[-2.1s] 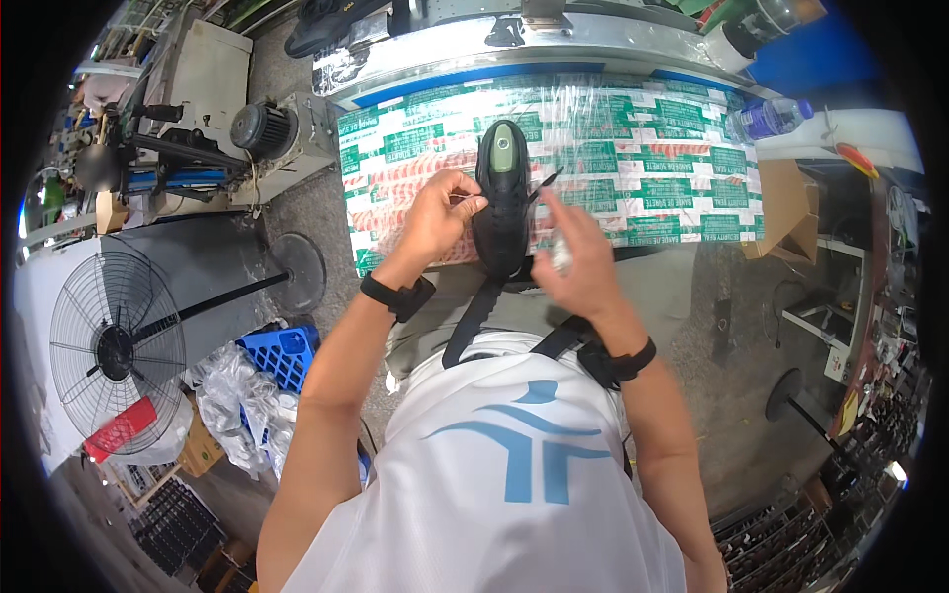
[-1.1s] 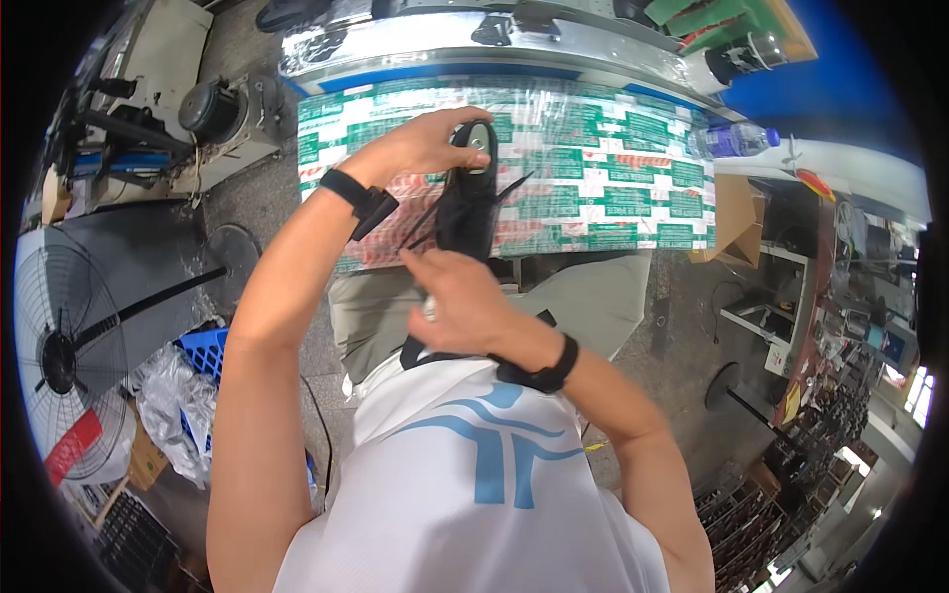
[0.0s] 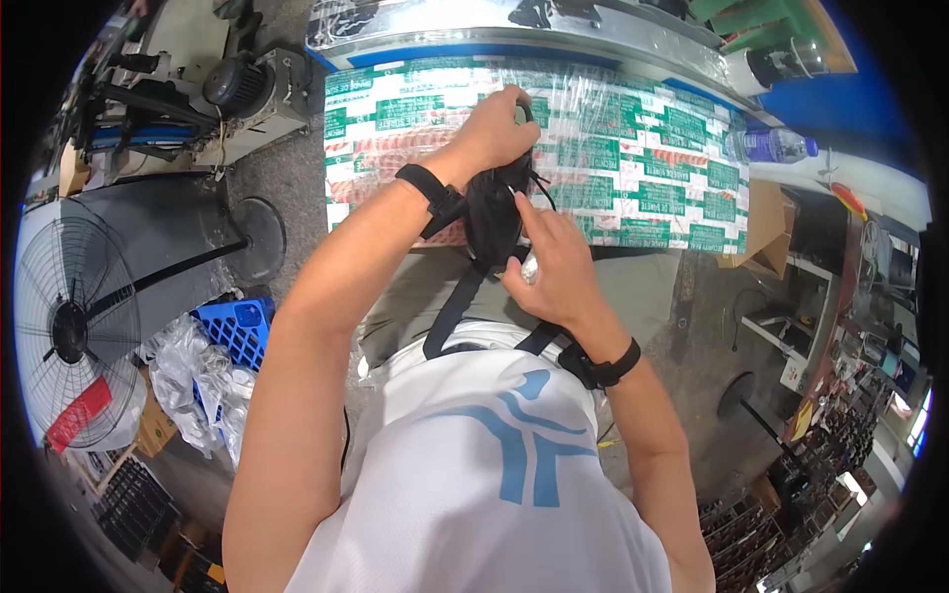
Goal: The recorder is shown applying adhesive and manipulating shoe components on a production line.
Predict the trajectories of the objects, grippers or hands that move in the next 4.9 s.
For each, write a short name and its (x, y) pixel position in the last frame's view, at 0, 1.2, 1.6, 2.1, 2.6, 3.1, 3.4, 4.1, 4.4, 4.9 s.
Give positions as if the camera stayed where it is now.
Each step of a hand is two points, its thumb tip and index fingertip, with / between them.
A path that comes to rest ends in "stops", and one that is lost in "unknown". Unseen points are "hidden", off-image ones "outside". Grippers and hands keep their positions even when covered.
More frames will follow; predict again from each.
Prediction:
black shoe on green last: (498, 193) (509, 165) (414, 109) outside stops
black shoe on green last: hidden outside outside outside outside outside outside outside (509, 145) (510, 152)
small white hand tool: (529, 265) (603, 198) (610, 186) (604, 193) (599, 186) (599, 183) (598, 186) (607, 185) (613, 178) (513, 218)
left hand: (532, 125)/(524, 102) (534, 187)/(489, 120) (407, 114)/(392, 86) outside outside outside outside outside (502, 153)/(471, 131) (454, 130)/(447, 135)
right hand: (510, 262)/(519, 195) (592, 194)/(622, 153) (607, 180)/(640, 139) (600, 186)/(632, 145) (594, 182)/(623, 141) (595, 175)/(627, 136) (594, 178)/(624, 137) (601, 179)/(633, 135) (605, 169)/(639, 132) (500, 213)/(519, 148)

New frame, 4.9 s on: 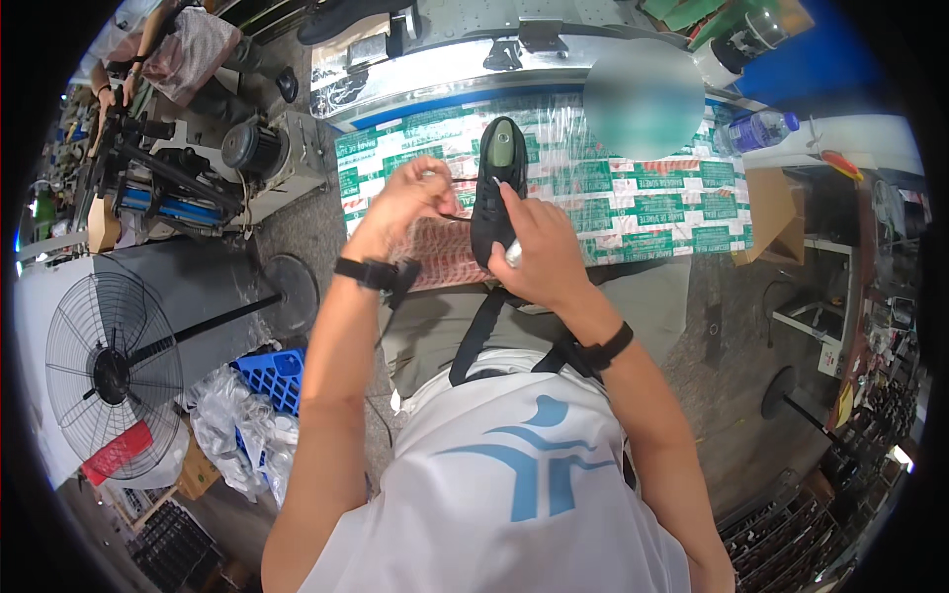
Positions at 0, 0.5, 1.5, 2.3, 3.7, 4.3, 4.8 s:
black shoe on green last: (498, 193) (497, 186) (501, 198) (499, 204) (507, 193) (361, 32) (337, 35)
small white hand tool: (513, 252) (490, 230) (508, 259) (518, 283) (583, 224) (589, 216) (582, 222)
left hand: (452, 178)/(447, 183) (515, 145)/(511, 113) (523, 147)/(507, 118) (522, 155)/(508, 122) (532, 198)/(497, 150) (349, 45)/(352, 11) outside
right hand: (501, 249)/(508, 187) (471, 238)/(482, 195) (495, 257)/(502, 197) (508, 278)/(523, 219) (570, 219)/(599, 178) (584, 210)/(608, 167) (577, 214)/(598, 172)

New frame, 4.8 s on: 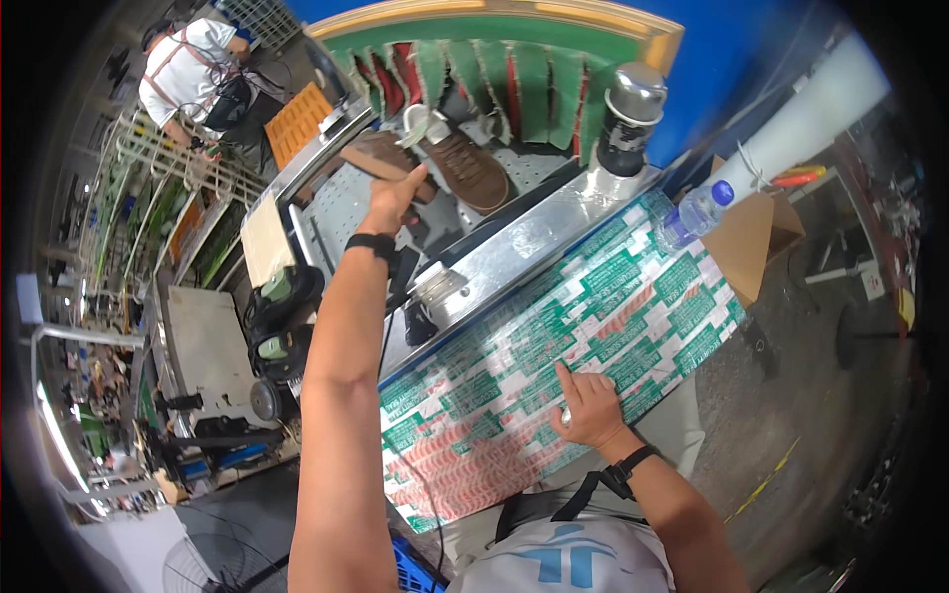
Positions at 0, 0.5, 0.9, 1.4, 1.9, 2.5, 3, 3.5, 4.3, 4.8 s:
black shoe on green last: hidden hidden hidden hidden hidden hidden hidden (497, 103) (475, 436) (487, 456)
brown sneaker with white collar: (389, 163) (364, 168) (395, 199) (406, 205) (350, 193) (243, 259) (263, 267) (263, 267) hidden hidden
brown sneaker with white collar: (461, 160) (461, 160) (461, 160) (461, 160) (378, 154) (261, 233) (260, 234) (260, 234) hidden hidden
small white hand tool: (566, 415) (565, 408) (558, 414) (565, 419) (564, 418) (569, 414) (567, 416) (559, 417) (565, 400) (538, 491)
left hand: (424, 164)/(412, 174) (351, 198)/(361, 187) (403, 210)/(377, 198) (391, 134)/(386, 147) (328, 135)/(316, 115) (270, 251)/(275, 228) (444, 177)/(467, 168) (524, 127)/(472, 96) (499, 446)/(451, 420) (441, 436)/(402, 421)
right hand: (561, 405)/(561, 362) (560, 401)/(560, 358) (557, 404)/(557, 362) (561, 407)/(559, 365) (562, 411)/(559, 366) (566, 406)/(564, 362) (564, 406)/(563, 364) (558, 405)/(555, 366) (556, 393)/(556, 349) (527, 489)/(509, 448)

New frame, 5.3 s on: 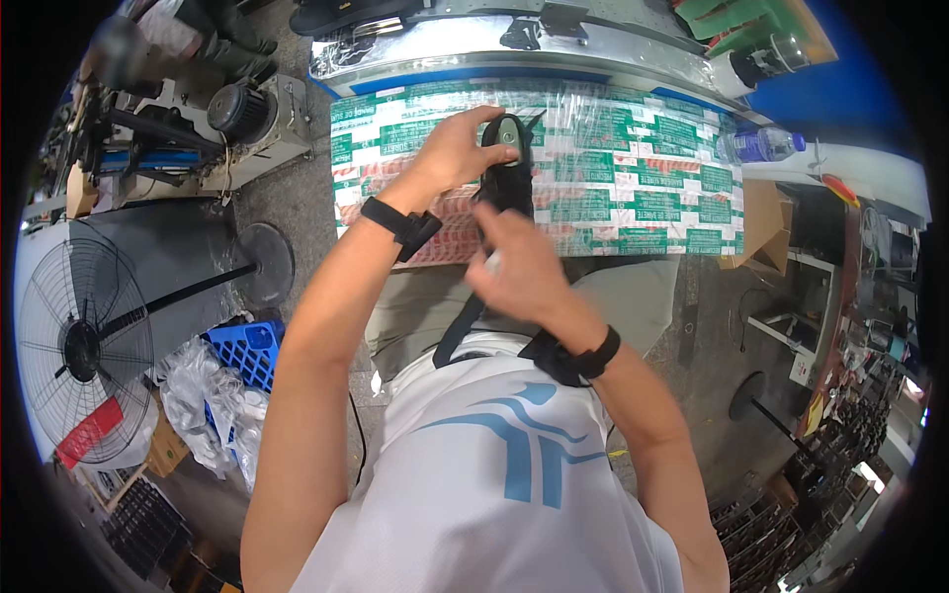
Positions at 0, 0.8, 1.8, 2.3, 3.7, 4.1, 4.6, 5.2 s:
black shoe on green last: (507, 178) (508, 196) (505, 197) (503, 194) (499, 205) (504, 201) (491, 191) outside
small white hand tool: (491, 262) (566, 325) (516, 289) (502, 307) (547, 272) (535, 301) (606, 197) (603, 200)
left hand: (518, 156)/(501, 115) (524, 142)/(522, 107) (531, 145)/(522, 122) (530, 142)/(526, 116) (529, 145)/(526, 124) (525, 144)/(528, 117) (504, 204)/(465, 153) outside
right hand: (479, 265)/(485, 209) (553, 313)/(559, 246) (497, 293)/(490, 228) (495, 302)/(482, 240) (525, 278)/(536, 212) (525, 293)/(537, 228) (603, 190)/(633, 151) (602, 194)/(632, 155)

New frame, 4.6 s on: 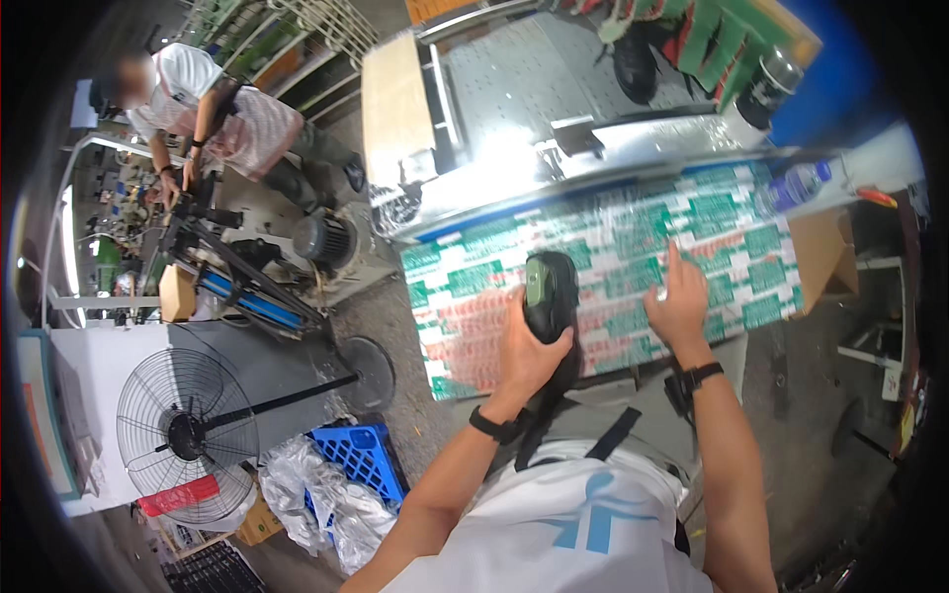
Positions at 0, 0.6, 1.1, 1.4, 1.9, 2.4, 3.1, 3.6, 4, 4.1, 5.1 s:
black shoe on green last: (553, 314) (411, 111) (396, 106) stops
black shoe on green last: (635, 62) (635, 62) (632, 60) (615, 50) (566, 300) (555, 339) (551, 332) (548, 336) (565, 320) (564, 325) (568, 332)
small white hand tool: (660, 295) (658, 298) (651, 302) (648, 303) (657, 289) (607, 381) (574, 383) (575, 383) (549, 385) (533, 414) (604, 392)
left hand: (565, 326)/(524, 284) (394, 135)/(394, 104) (618, 69)/(598, 58) (594, 42)/(583, 49) (560, 309)/(520, 274) (523, 300)/(514, 277) (532, 320)/(531, 317) (513, 272)/(499, 263) (581, 251)/(568, 241) (580, 252)/(568, 242) (580, 263)/(576, 236)
right hand: (657, 287)/(677, 241) (657, 291)/(676, 245) (649, 296)/(667, 249) (647, 296)/(664, 249) (651, 282)/(669, 235) (594, 377)/(598, 318) (560, 381)/(563, 327) (561, 380)/(566, 329) (533, 391)/(535, 341) (528, 404)/(523, 355) (596, 389)/(594, 337)

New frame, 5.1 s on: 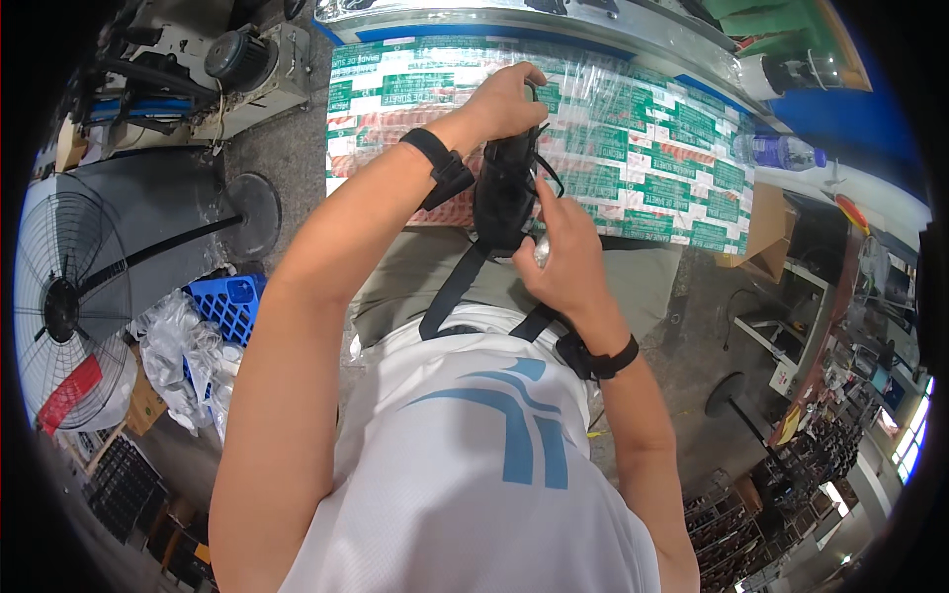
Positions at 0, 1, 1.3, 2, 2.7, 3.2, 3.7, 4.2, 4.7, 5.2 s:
black shoe on green last: (507, 175) (502, 175) (503, 173) (507, 164) (473, 135) outside outside stops
black shoe on green last: hidden hidden hidden hidden outside outside outside outside (535, 161) (527, 177)
small white hand tool: (541, 251) (526, 262) (509, 250) (477, 247) (597, 180) (590, 177) (585, 178) (581, 174) (593, 165) (548, 227)
left hand: (537, 109)/(538, 83) (540, 109)/(541, 86) (541, 111)/(541, 89) (541, 111)/(540, 92) (483, 124)/(457, 79) outside outside outside (483, 156)/(495, 120) (520, 112)/(510, 119)
right hand: (531, 245)/(544, 184) (511, 253)/(529, 183) (498, 241)/(507, 179) (471, 243)/(484, 181) (593, 173)/(628, 134) (590, 168)/(624, 130) (582, 170)/(612, 131) (579, 168)/(613, 129) (589, 156)/(623, 117) (534, 220)/(554, 160)

